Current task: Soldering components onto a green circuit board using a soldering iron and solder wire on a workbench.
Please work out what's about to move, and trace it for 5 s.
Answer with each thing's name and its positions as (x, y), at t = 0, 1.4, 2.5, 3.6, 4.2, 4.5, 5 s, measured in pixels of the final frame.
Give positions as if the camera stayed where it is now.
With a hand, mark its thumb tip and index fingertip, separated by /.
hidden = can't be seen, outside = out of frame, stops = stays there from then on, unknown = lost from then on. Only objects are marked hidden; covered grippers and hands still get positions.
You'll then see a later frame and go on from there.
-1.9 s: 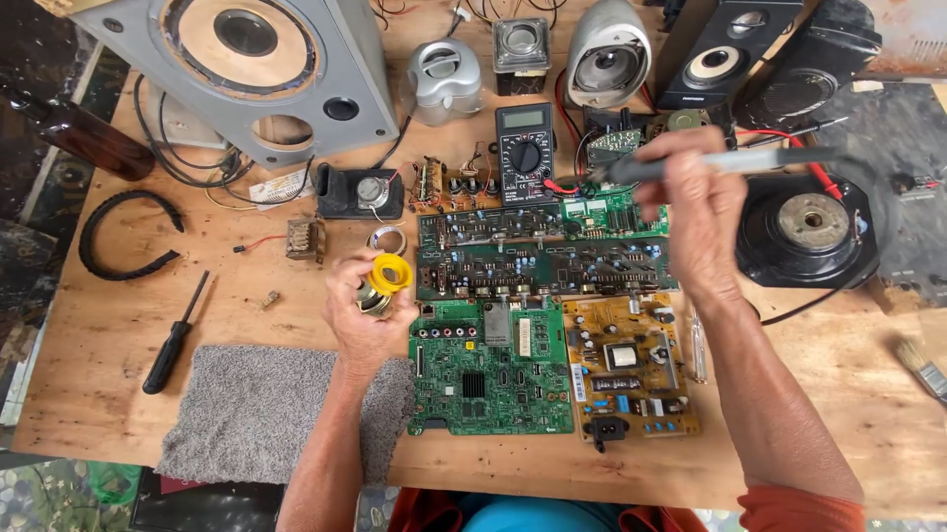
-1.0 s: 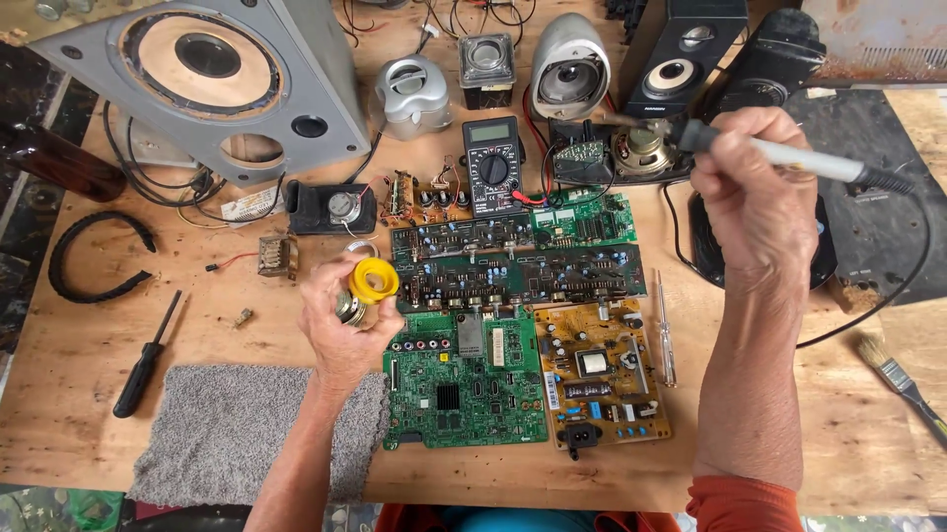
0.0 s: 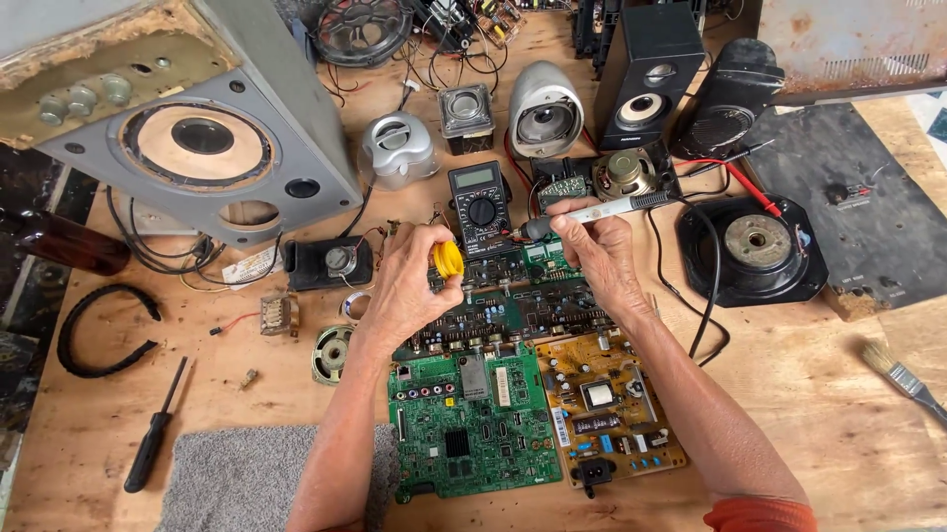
yellow solder wire spool: (447, 260) (479, 264) stops
grey corded soldering iron: (589, 214) (647, 218) (598, 236) stops
left hand: (455, 282)/(447, 239) (484, 290)/(478, 244) stops
right hand: (555, 216)/(551, 210) (618, 210)/(611, 211) (567, 236)/(564, 232) stops

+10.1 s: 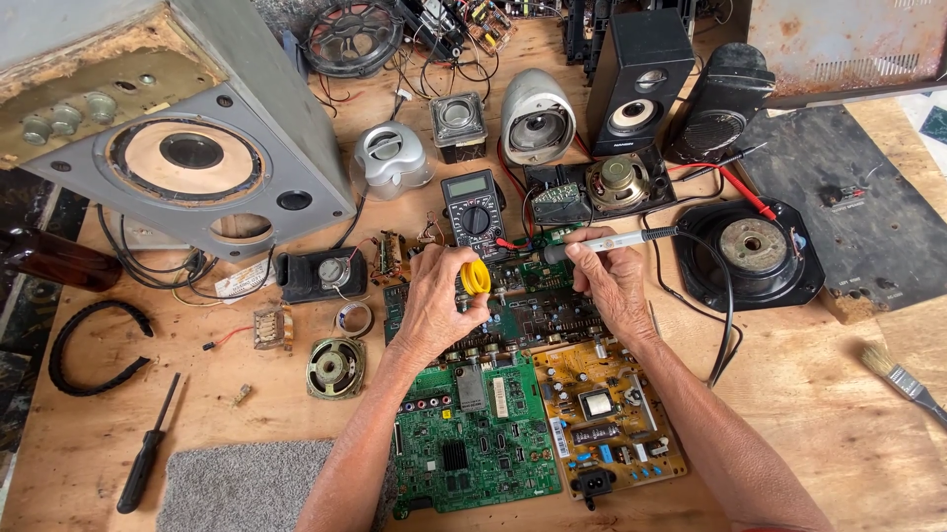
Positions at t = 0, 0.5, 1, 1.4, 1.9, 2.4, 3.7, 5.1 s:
grey corded soldering iron: (598, 244) (597, 244) (598, 244) (600, 245) (598, 245) (597, 245) (598, 245) (756, 283)
right hand: (570, 242)/(566, 240) (571, 241)/(566, 239) (571, 241)/(566, 239) (570, 242)/(566, 239) (572, 241)/(567, 239) (571, 243)/(566, 241) (571, 243)/(566, 241) (766, 247)/(719, 264)

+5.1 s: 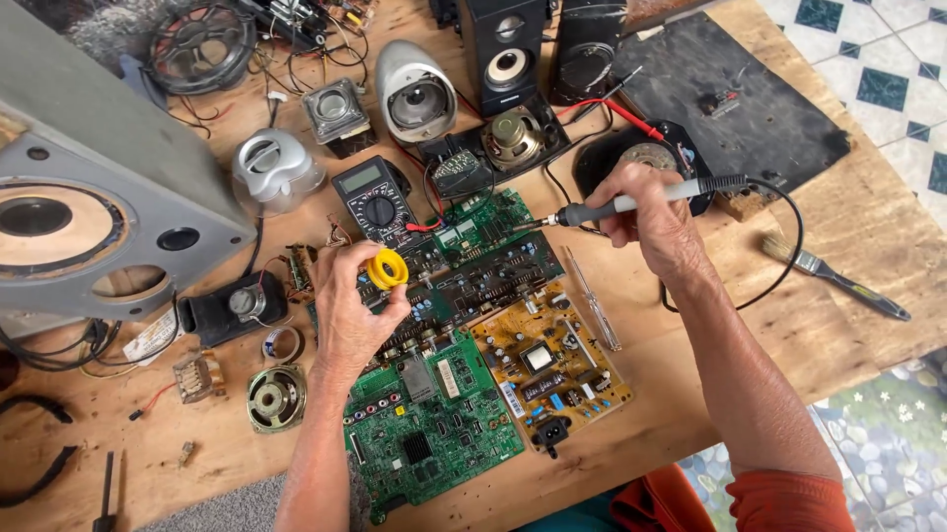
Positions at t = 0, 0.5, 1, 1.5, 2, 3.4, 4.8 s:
yellow solder wire spool: (386, 269) (382, 273) (410, 279) (461, 252) (486, 244) (499, 255) (490, 236)
grey corded soldering iron: (629, 202) (611, 194) (644, 194) (649, 187) (637, 199) (647, 195) (604, 274)
left hand: (393, 288)/(376, 253) (392, 293)/(373, 259) (419, 298)/(399, 260) (473, 275)/(457, 231) (494, 267)/(482, 224) (508, 269)/(500, 253) (493, 252)/(495, 226)
right hand: (627, 165)/(593, 193) (578, 202)/(584, 188) (621, 187)/(613, 187) (618, 186)/(597, 179) (599, 201)/(592, 193) (616, 185)/(606, 187) (565, 259)/(558, 257)

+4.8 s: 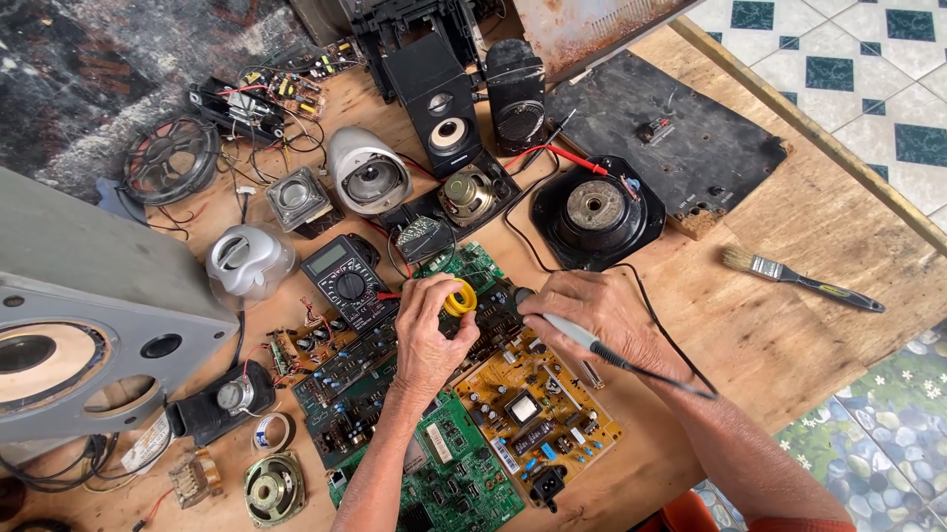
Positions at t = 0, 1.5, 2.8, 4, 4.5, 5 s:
left hand: (466, 311)/(462, 288) (470, 312)/(464, 291) (472, 314)/(461, 305) (477, 314)/(459, 313) stops

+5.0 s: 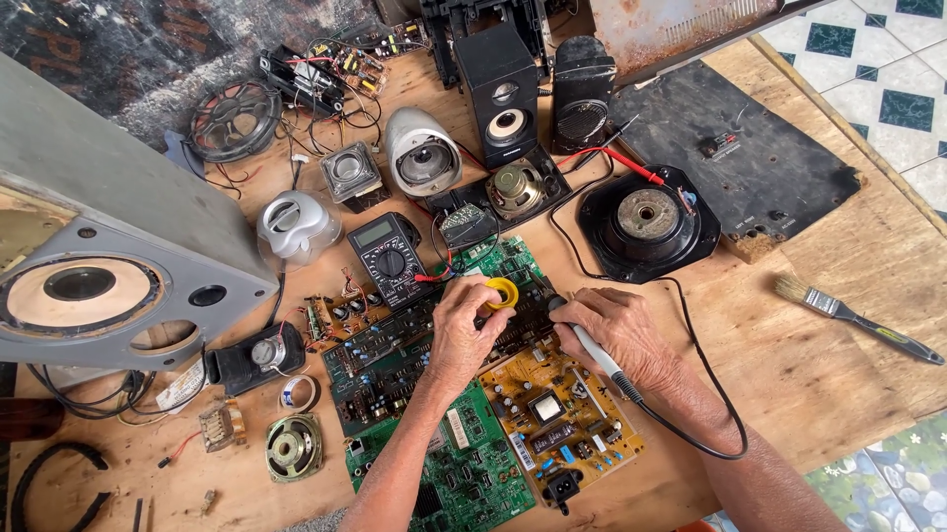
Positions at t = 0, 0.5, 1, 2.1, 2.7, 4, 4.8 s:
yellow solder wire spool: (500, 294) (502, 297) (500, 298) (501, 302) (502, 303) (499, 304) (484, 310)
left hand: (514, 307)/(498, 305) (515, 309)/(500, 309) (511, 311)/(497, 308) (511, 313)/(496, 309) (511, 319)/(497, 312) (511, 317)/(496, 312) (491, 324)/(478, 322)

